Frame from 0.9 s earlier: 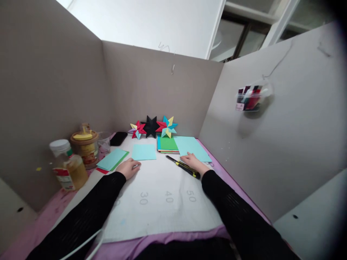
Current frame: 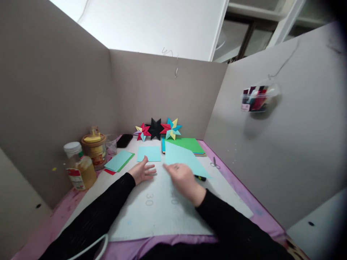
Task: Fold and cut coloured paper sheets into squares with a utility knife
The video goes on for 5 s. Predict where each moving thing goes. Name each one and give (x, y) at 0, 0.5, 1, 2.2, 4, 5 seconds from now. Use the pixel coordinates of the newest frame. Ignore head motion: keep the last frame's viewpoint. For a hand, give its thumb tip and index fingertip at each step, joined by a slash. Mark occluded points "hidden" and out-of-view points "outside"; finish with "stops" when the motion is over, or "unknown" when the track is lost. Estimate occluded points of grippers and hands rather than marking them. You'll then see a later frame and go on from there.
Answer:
large light blue paper sheet: (183, 160) (165, 177) (164, 160) (170, 163) (171, 171) (172, 171)
left hand: (149, 159)/(152, 162) (147, 173)/(147, 162) (148, 167)/(147, 158) (151, 162)/(148, 164) (149, 163)/(148, 155) (149, 161)/(146, 153)
right hand: (173, 172)/(165, 167) (165, 203)/(152, 192) (188, 167)/(186, 167) (189, 156)/(190, 158) unknown

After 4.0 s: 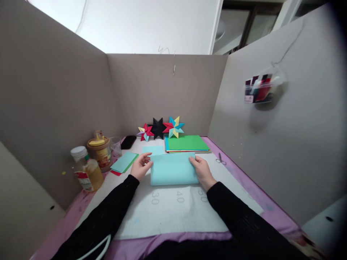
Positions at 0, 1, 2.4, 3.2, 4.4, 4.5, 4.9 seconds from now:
large light blue paper sheet: (173, 169) (172, 169) (175, 172) (163, 166) (160, 164) (160, 164) (161, 167)
left hand: (153, 162)/(152, 155) (152, 160)/(149, 152) (153, 162)/(154, 156) (154, 157)/(157, 154) (150, 154)/(151, 154) (150, 154)/(151, 153) (153, 155)/(154, 154)

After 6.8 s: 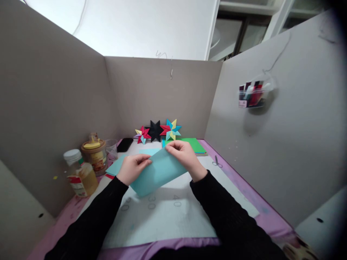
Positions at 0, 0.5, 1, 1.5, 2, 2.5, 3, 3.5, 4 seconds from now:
large light blue paper sheet: (159, 171) (159, 172) (163, 158) (163, 161) (165, 165) (167, 165) (166, 164) (167, 165) (163, 164)
left hand: (151, 161)/(151, 159) (151, 162)/(152, 159) (146, 157)/(144, 157) (144, 153)/(143, 153) (144, 156)/(142, 143) (145, 155)/(145, 152) (144, 154)/(141, 150) stops
right hand: (168, 148)/(167, 150) (168, 148)/(167, 151) (181, 138)/(180, 140) (188, 145)/(187, 147) (187, 148)/(186, 150) stops

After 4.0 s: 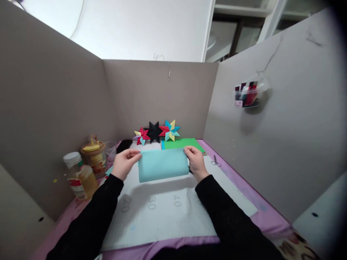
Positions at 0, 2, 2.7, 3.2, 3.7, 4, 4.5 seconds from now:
large light blue paper sheet: (163, 165) (160, 184) (160, 185) (163, 185) (162, 183) (155, 177) (156, 177)
left hand: (143, 155)/(140, 153) (144, 181)/(157, 174) (155, 178)/(154, 178) (157, 179)/(158, 175) (162, 203)/(166, 187) (160, 194)/(165, 184) (154, 205)/(159, 194)
right hand: (186, 149)/(185, 150) (157, 216)/(160, 199) (129, 241)/(129, 201) (158, 233)/(155, 199) (181, 201)/(186, 190) (168, 185)/(169, 177) (165, 199)/(160, 185)

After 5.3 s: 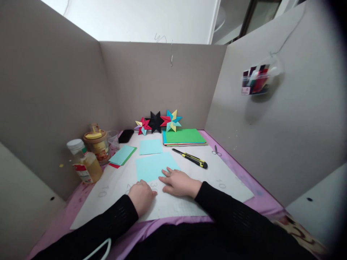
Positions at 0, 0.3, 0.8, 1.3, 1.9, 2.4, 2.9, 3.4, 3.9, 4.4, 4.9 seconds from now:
black and yellow utility knife: (191, 159) (191, 159) (191, 159) (191, 159) (191, 159) (191, 159) (188, 156) (187, 158) (193, 164) stops
left hand: (155, 190)/(146, 191) (154, 193)/(142, 196) (149, 186)/(142, 188) (157, 192)/(157, 180) (157, 191)/(155, 182) (155, 192)/(144, 188) (150, 184)/(142, 190) (151, 180)/(153, 171) stops
right hand: (164, 190)/(160, 179) (177, 181)/(177, 178) (177, 171)/(181, 166) (165, 197)/(158, 179) (161, 197)/(159, 178) (171, 190)/(169, 175) (187, 163)/(189, 165) (192, 162)/(187, 156) (199, 164)/(193, 161) stops

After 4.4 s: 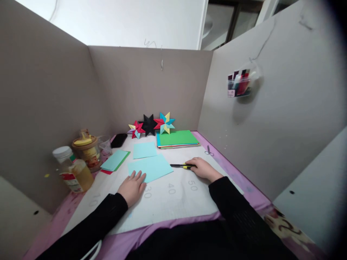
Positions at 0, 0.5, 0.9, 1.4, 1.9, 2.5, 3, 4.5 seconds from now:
large light blue paper sheet: (150, 168) (151, 168) (151, 168) (151, 168) (151, 168) (157, 169) stops
black and yellow utility knife: (187, 167) (187, 168) (188, 166) (187, 167) (186, 168) (183, 167) (184, 170) (155, 185)
right hand: (192, 167)/(186, 163) (192, 168)/(184, 164) (194, 166)/(187, 162) (193, 167)/(186, 163) (190, 168)/(182, 164) (186, 168)/(179, 165) (189, 169)/(181, 167) (162, 189)/(159, 185)

